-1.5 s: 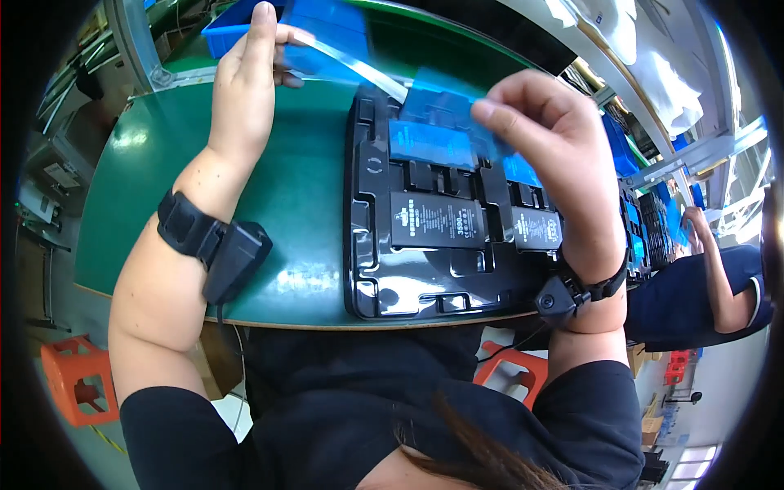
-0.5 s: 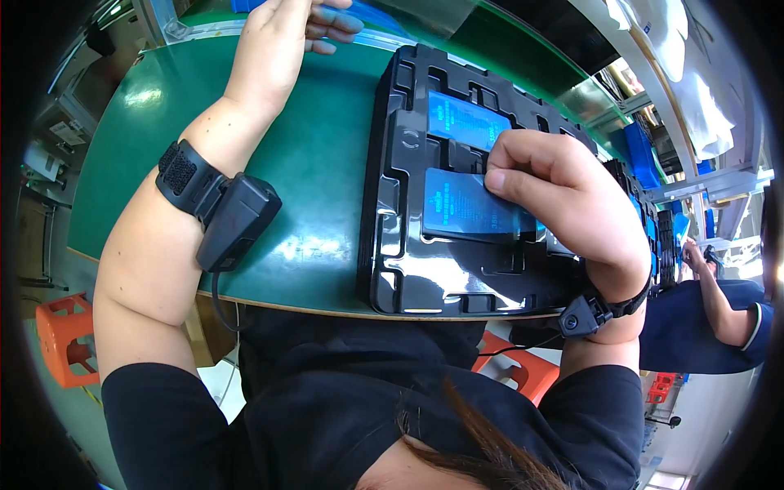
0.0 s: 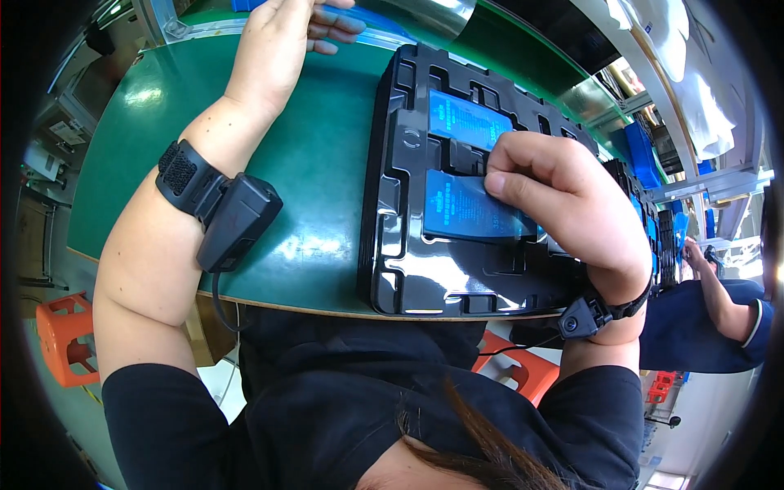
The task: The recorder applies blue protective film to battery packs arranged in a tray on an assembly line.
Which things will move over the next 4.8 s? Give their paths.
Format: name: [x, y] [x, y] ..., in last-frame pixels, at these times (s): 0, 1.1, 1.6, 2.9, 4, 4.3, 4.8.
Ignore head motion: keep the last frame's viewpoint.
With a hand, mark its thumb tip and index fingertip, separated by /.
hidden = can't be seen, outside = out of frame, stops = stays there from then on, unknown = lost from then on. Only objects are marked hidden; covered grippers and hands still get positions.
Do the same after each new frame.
clear backing sheet with blue films: [386, 17] [384, 20] [394, 20] [457, 74] [416, 107] [418, 93] [420, 97]
blue protective film: hidden hidden hidden [702, 72] [568, 227] stops
left hand: outside/[342, 6] outside/[346, 7] outside/[343, 5] outside/[386, 57] [357, 5]/[389, 47] stops
right hand: [498, 183]/[501, 186] [500, 184]/[506, 190] [507, 193]/[516, 176] [687, 88]/[685, 79] [564, 219]/[567, 222] [564, 218]/[567, 222] [558, 224]/[568, 218]

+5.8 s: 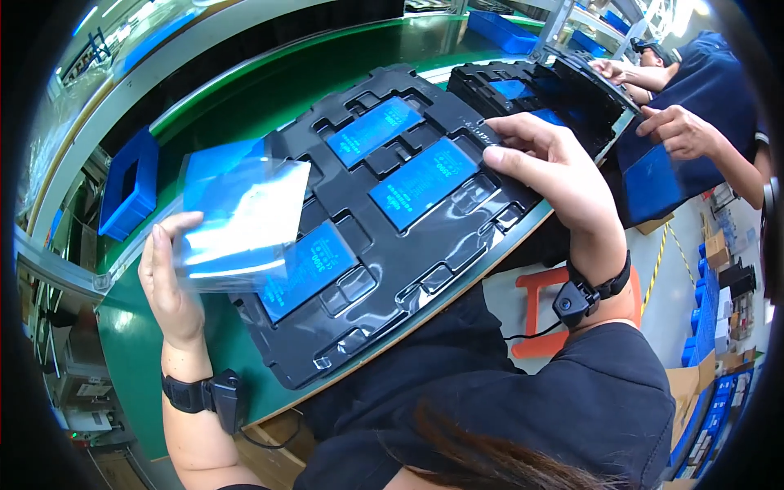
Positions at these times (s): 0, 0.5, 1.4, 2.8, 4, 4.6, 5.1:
clear backing sheet with blue films: [235, 217] [213, 207] [236, 220] [198, 187] [155, 173] [128, 196] [134, 203]
black plastic battery tray: [353, 206] [368, 161] [553, 100] [538, 100] stops
blue protective film: hidden hidden hidden hidden [233, 136] [275, 203] [281, 204]
left hand: [152, 233]/[192, 220] [136, 229]/[176, 213] [154, 228]/[191, 219] [210, 219]/[162, 161] [122, 208]/[137, 198] [141, 205]/[99, 199] [158, 203]/[113, 197]
right hand: [489, 159]/[488, 132] [556, 101]/[531, 75] [612, 94]/[616, 97] [237, 195]/[189, 155] [246, 114]/[255, 119] [274, 184]/[291, 179] [281, 186]/[298, 184]

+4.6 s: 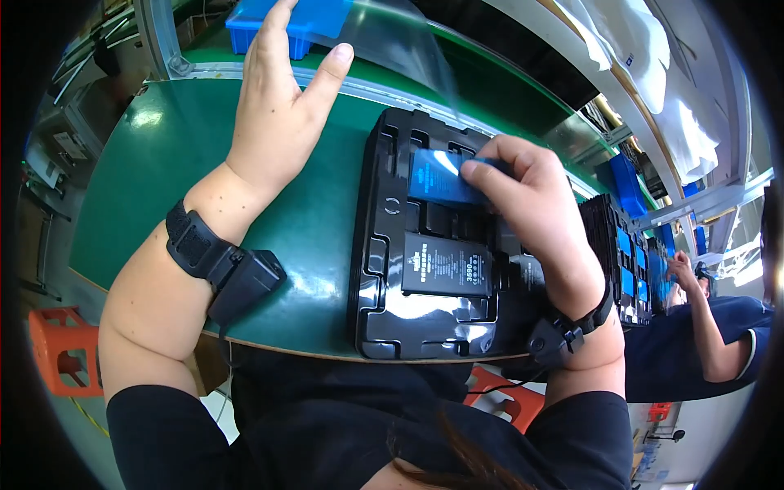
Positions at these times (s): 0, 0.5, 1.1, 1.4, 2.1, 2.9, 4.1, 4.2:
clear backing sheet with blue films: [343, 24] [332, 36] [333, 39] [333, 41] hidden hidden hidden hidden
blue protective film: [451, 176] [450, 180] [450, 181] [447, 185] [367, 251] [449, 178] [446, 183] [447, 183]
left hand: [352, 47]/outside [361, 63]/[312, 7] unknown
right hand: [471, 165]/[478, 173] [471, 171]/[475, 180] [467, 173]/[472, 181] [457, 180]/[472, 178] [436, 271]/[435, 263] [465, 169]/[474, 178] [464, 174]/[475, 184] [464, 175]/[474, 183]

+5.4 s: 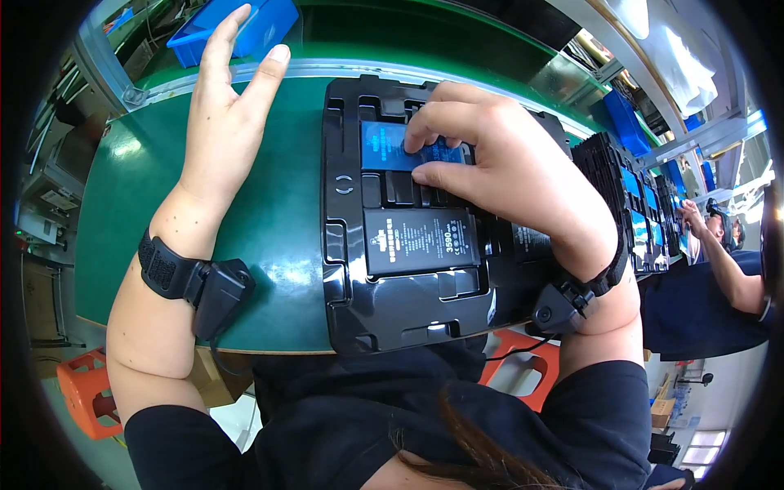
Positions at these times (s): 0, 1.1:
clear backing sheet with blue films: [263, 31] [318, 41]
blue protective film: [409, 147] [470, 52]
left hand: [283, 44]/[258, 7] [335, 82]/[321, 36]
right hand: [430, 170]/[426, 147] [484, 77]/[489, 73]

